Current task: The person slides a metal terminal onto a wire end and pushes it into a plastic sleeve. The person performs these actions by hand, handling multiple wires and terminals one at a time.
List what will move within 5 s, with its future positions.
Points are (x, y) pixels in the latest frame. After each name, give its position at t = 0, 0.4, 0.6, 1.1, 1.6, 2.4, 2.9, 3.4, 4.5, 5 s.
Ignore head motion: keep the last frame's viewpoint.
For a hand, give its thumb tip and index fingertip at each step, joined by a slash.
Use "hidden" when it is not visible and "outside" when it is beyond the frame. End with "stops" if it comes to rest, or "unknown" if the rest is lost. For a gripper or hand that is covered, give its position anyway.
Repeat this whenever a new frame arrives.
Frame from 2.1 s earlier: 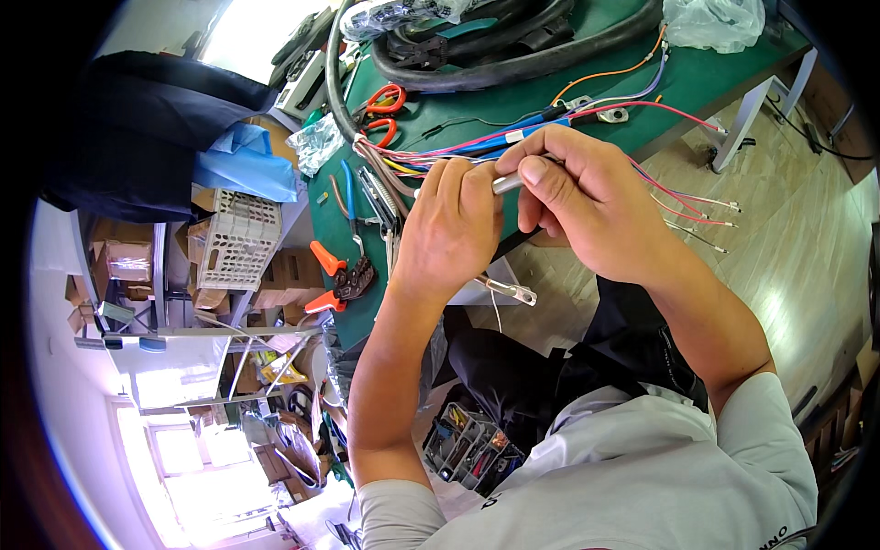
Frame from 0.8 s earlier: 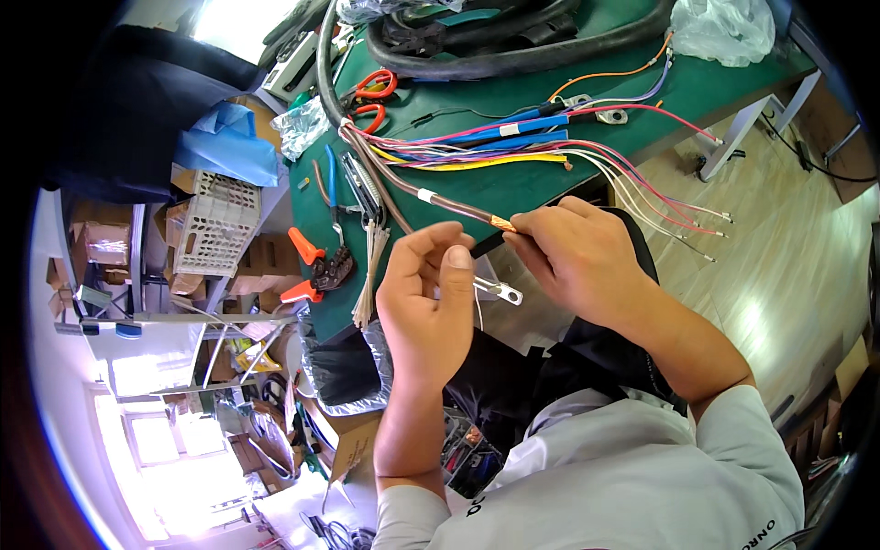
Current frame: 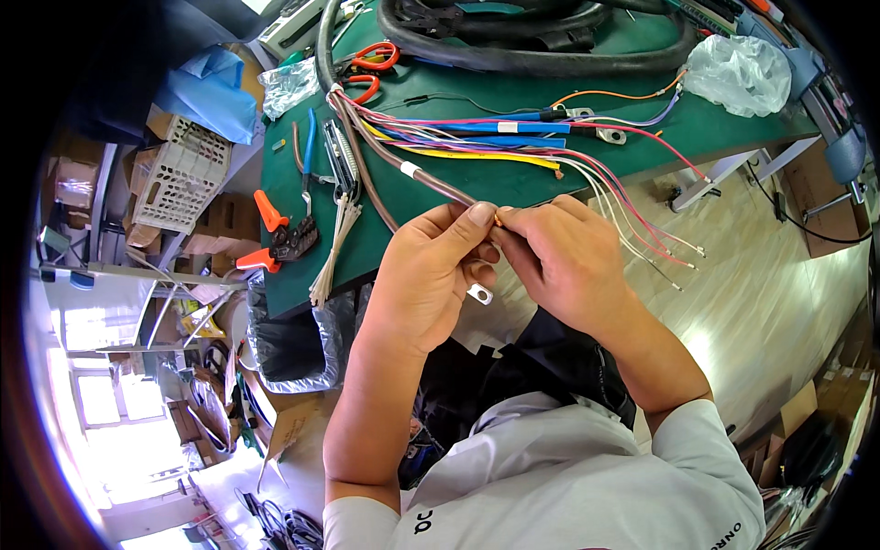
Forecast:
silver ring terminal lug: hidden hidden hidden (506, 199) (507, 203) (511, 205) (525, 209) (533, 219) (531, 225) (530, 227)
right hand: (502, 236)/(512, 225) (507, 230)/(523, 222) (504, 234)/(522, 219) (500, 234)/(516, 215) (502, 231)/(524, 229) (504, 242)/(518, 232) (545, 232)/(540, 216) (541, 220)/(523, 210) (544, 226)/(525, 215) (541, 228)/(526, 219)

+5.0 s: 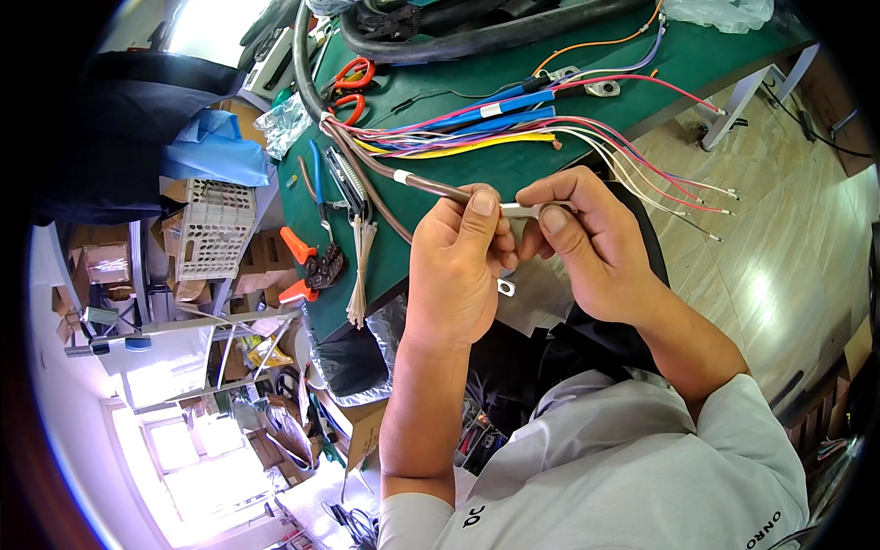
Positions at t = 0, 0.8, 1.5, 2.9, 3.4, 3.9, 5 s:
silver ring terminal lug: (532, 210) (533, 207) (536, 208) (543, 210) (550, 208) (554, 197) (556, 218)
thick brown wire with white label: (401, 176) (399, 172) (402, 172) (404, 178) (407, 177) (408, 174) (418, 184)
left hand: (479, 188)/(500, 199) (484, 180)/(501, 194) (487, 180)/(503, 192) (484, 180)/(509, 188) (470, 177)/(516, 189) (506, 203)/(520, 185) (505, 218)/(511, 202)
right hand: (543, 209)/(527, 202) (540, 210)/(533, 194) (537, 217)/(533, 197) (532, 226)/(536, 196) (538, 226)/(540, 195) (542, 214)/(544, 182) (548, 225)/(546, 206)

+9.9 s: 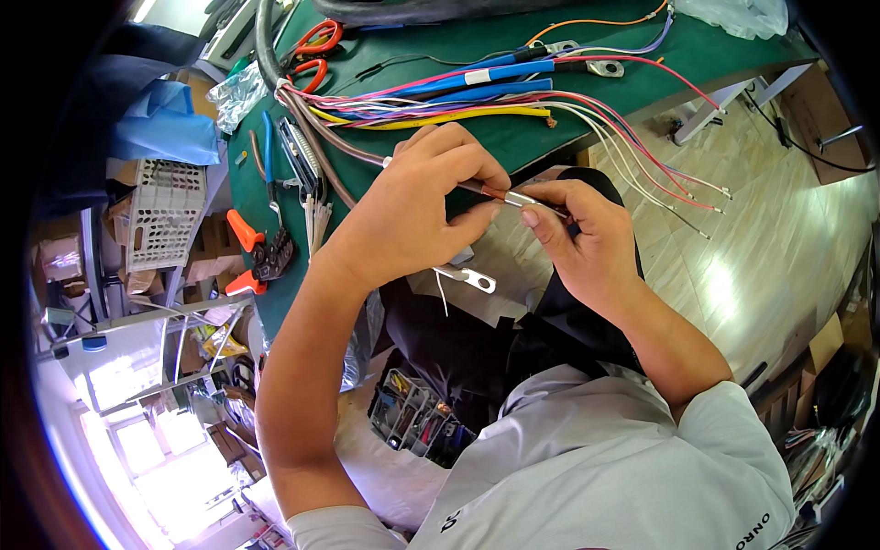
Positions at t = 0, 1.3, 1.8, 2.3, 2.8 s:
left hand: (485, 213)/(493, 185) (478, 200)/(487, 187) (485, 196)/(490, 181) (487, 193)/(490, 180) (487, 188)/(487, 179)
right hand: (521, 215)/(528, 196) (528, 207)/(530, 192) (529, 207)/(534, 186) (535, 201)/(538, 186) (543, 197)/(544, 189)

